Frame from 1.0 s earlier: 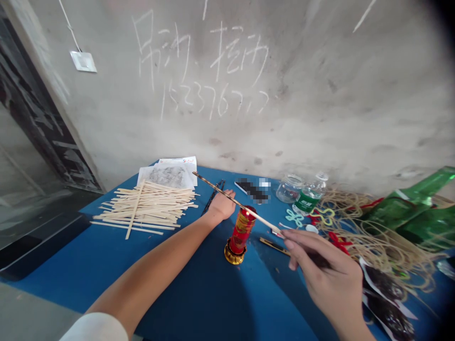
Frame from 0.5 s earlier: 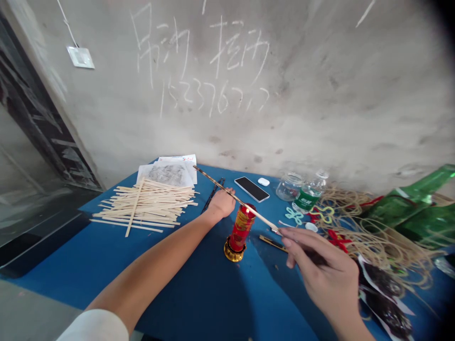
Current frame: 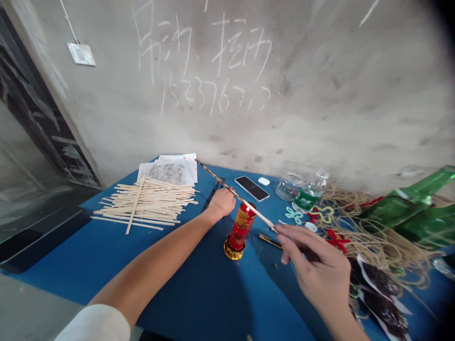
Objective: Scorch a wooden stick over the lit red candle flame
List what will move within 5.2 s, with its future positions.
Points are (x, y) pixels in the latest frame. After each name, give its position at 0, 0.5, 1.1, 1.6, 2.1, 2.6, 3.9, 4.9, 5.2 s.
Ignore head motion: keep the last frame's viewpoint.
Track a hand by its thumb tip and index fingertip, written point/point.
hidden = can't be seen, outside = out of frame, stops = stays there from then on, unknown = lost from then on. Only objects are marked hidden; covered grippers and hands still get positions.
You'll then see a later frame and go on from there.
partly scorched wooden stick: (236, 195) (232, 193) (231, 194) (228, 194) (227, 195) (227, 195) (238, 201) stops
right hand: (280, 237)/(277, 235) (278, 233)/(273, 229) (277, 232)/(273, 228) (276, 230)/(272, 227) (276, 228)/(271, 225) (276, 229)/(271, 225) (288, 235)/(286, 230) (287, 231)/(283, 224) (287, 232)/(284, 226)

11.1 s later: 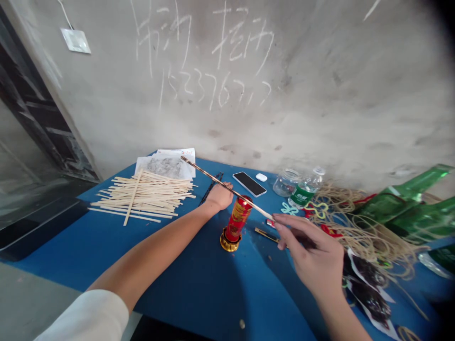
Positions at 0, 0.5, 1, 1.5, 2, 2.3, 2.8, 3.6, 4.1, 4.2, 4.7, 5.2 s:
partly scorched wooden stick: (228, 189) (228, 188) (227, 186) (225, 187) (224, 188) (224, 189) (224, 191) (230, 194) (231, 194) (231, 194) (229, 196) (237, 197)
right hand: (278, 225)/(275, 222) (277, 225)/(274, 222) (274, 225)/(271, 222) (275, 223)/(272, 220) (275, 222)/(272, 219) (274, 222)/(272, 218) (277, 221)/(274, 217) (282, 219)/(280, 212) (283, 220)/(281, 213) (282, 221)/(281, 214) (281, 221)/(282, 214) (291, 221)/(293, 217)

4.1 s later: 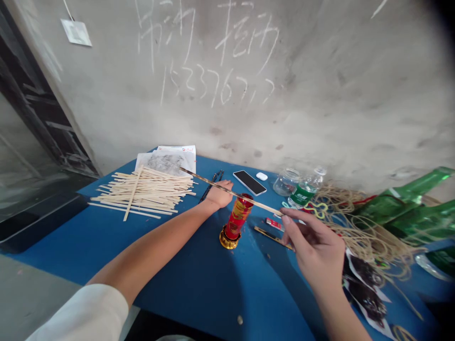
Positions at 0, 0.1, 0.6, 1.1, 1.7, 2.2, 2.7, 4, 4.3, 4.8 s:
partly scorched wooden stick: (232, 192) (232, 192) (230, 194) (238, 195) (241, 196) (241, 195) (240, 195) (248, 196) stops
left hand: (233, 194)/(235, 187) (232, 194)/(234, 186) (231, 194)/(234, 187) (234, 194)/(235, 187) (231, 193)/(235, 186) (216, 180)/(213, 174) unknown
right hand: (283, 219)/(281, 212) (282, 219)/(281, 212) (281, 220)/(282, 213) (292, 220)/(293, 216) (295, 219)/(296, 215) (296, 218)/(296, 215) (294, 217)/(295, 214) (300, 224)/(296, 215) (298, 226)/(292, 219) (297, 225)/(291, 218)

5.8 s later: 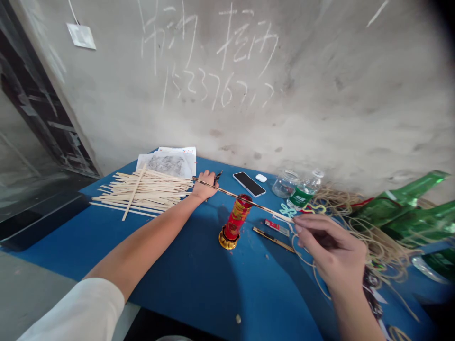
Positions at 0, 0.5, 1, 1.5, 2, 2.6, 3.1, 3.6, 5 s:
right hand: (295, 226)/(294, 225) (294, 227)/(292, 227) (291, 229)/(291, 231) (291, 231)/(289, 232) (287, 233)/(282, 228) (288, 232)/(283, 229) (288, 231)/(284, 229) (290, 231)/(286, 230) (292, 234)/(289, 234)

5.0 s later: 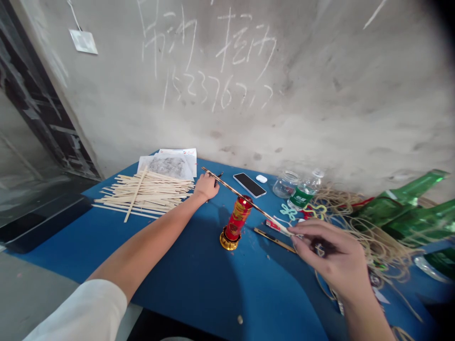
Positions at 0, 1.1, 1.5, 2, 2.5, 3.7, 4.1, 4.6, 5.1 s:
partly scorched wooden stick: (247, 201) (256, 207) (256, 207) (256, 207) (257, 207) (264, 210) stops
right hand: (293, 234)/(290, 234) (310, 237)/(308, 238) (310, 237)/(308, 238) (310, 237)/(308, 239) (312, 238)/(311, 241) (318, 240)/(319, 244) (319, 242)/(318, 243) (315, 238)/(314, 234) (316, 237)/(315, 234)

